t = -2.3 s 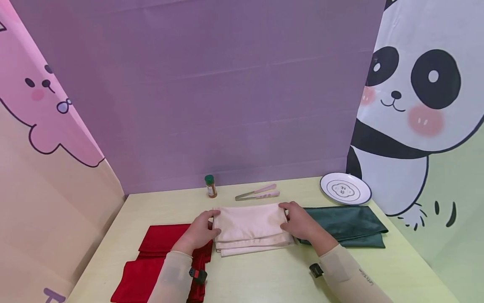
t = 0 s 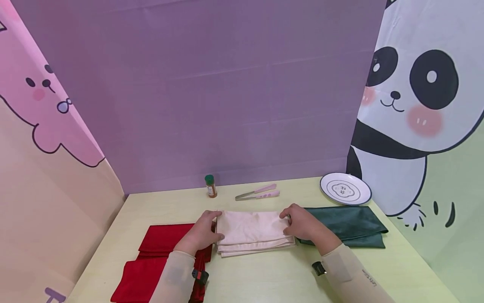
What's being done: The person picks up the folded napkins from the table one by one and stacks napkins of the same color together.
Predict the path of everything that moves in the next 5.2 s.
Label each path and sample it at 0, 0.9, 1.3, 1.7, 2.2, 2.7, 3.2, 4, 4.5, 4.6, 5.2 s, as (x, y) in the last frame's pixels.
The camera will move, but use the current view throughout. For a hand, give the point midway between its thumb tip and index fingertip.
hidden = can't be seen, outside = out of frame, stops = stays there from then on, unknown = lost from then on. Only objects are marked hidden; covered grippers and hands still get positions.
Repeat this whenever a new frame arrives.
left hand: (234, 221) (233, 222) (233, 219) (232, 213) (224, 213) (212, 218) (195, 222) (170, 229) (161, 236) (160, 238) (157, 245)
right hand: (290, 223) (289, 224) (287, 220) (285, 216) (276, 213) (265, 215) (254, 216) (244, 220) (237, 225) (235, 227) (227, 235)

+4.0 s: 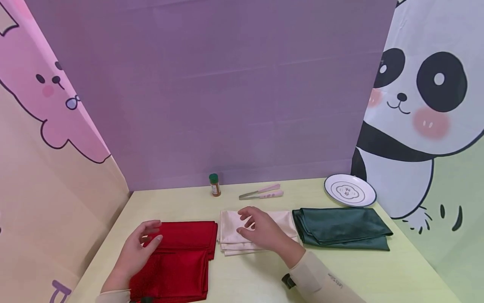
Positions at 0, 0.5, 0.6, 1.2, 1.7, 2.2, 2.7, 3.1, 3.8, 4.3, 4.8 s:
red folded napkin: (166, 275) (166, 275) (166, 275) (166, 275) (166, 275) (166, 275) (166, 279) (167, 281) (172, 276) (172, 275) (176, 268)
left hand: (175, 226) (165, 233) (164, 235) (161, 241) (158, 247) (155, 253) (154, 262) (155, 261) (157, 254) (157, 252) (157, 246)
right hand: (247, 219) (241, 224) (239, 225) (230, 234) (224, 241) (220, 248) (219, 254) (218, 256) (217, 255) (220, 254) (222, 246)

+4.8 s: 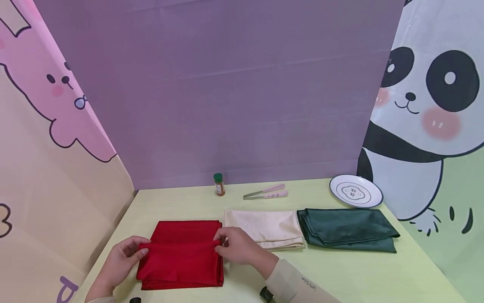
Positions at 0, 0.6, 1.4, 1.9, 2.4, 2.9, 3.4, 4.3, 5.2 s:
red folded napkin: (181, 263) (183, 257) (186, 255) (186, 251) (186, 247) (185, 243) (183, 237) (180, 230) (181, 229)
left hand: (163, 243) (161, 241) (170, 243) (171, 241) (169, 241) (168, 233) (166, 228) (163, 220) (165, 218)
right hand: (226, 244) (228, 231) (225, 234) (225, 232) (225, 231) (227, 232) (224, 230) (220, 226) (220, 225)

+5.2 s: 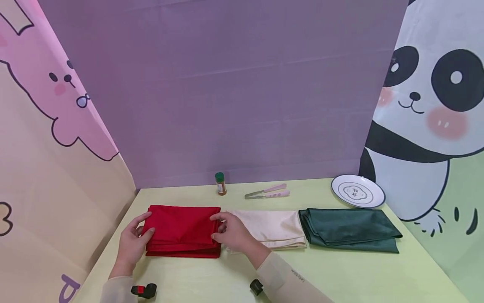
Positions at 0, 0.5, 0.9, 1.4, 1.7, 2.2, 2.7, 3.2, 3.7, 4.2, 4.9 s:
left hand: (166, 217) (166, 217) (167, 219) (168, 221) (168, 222) (168, 223) (168, 225) (170, 225) (169, 226) (169, 227) (166, 215)
right hand: (221, 225) (221, 227) (222, 229) (223, 229) (224, 229) (226, 229) (227, 228) (228, 227) (227, 226) (226, 228) (233, 219)

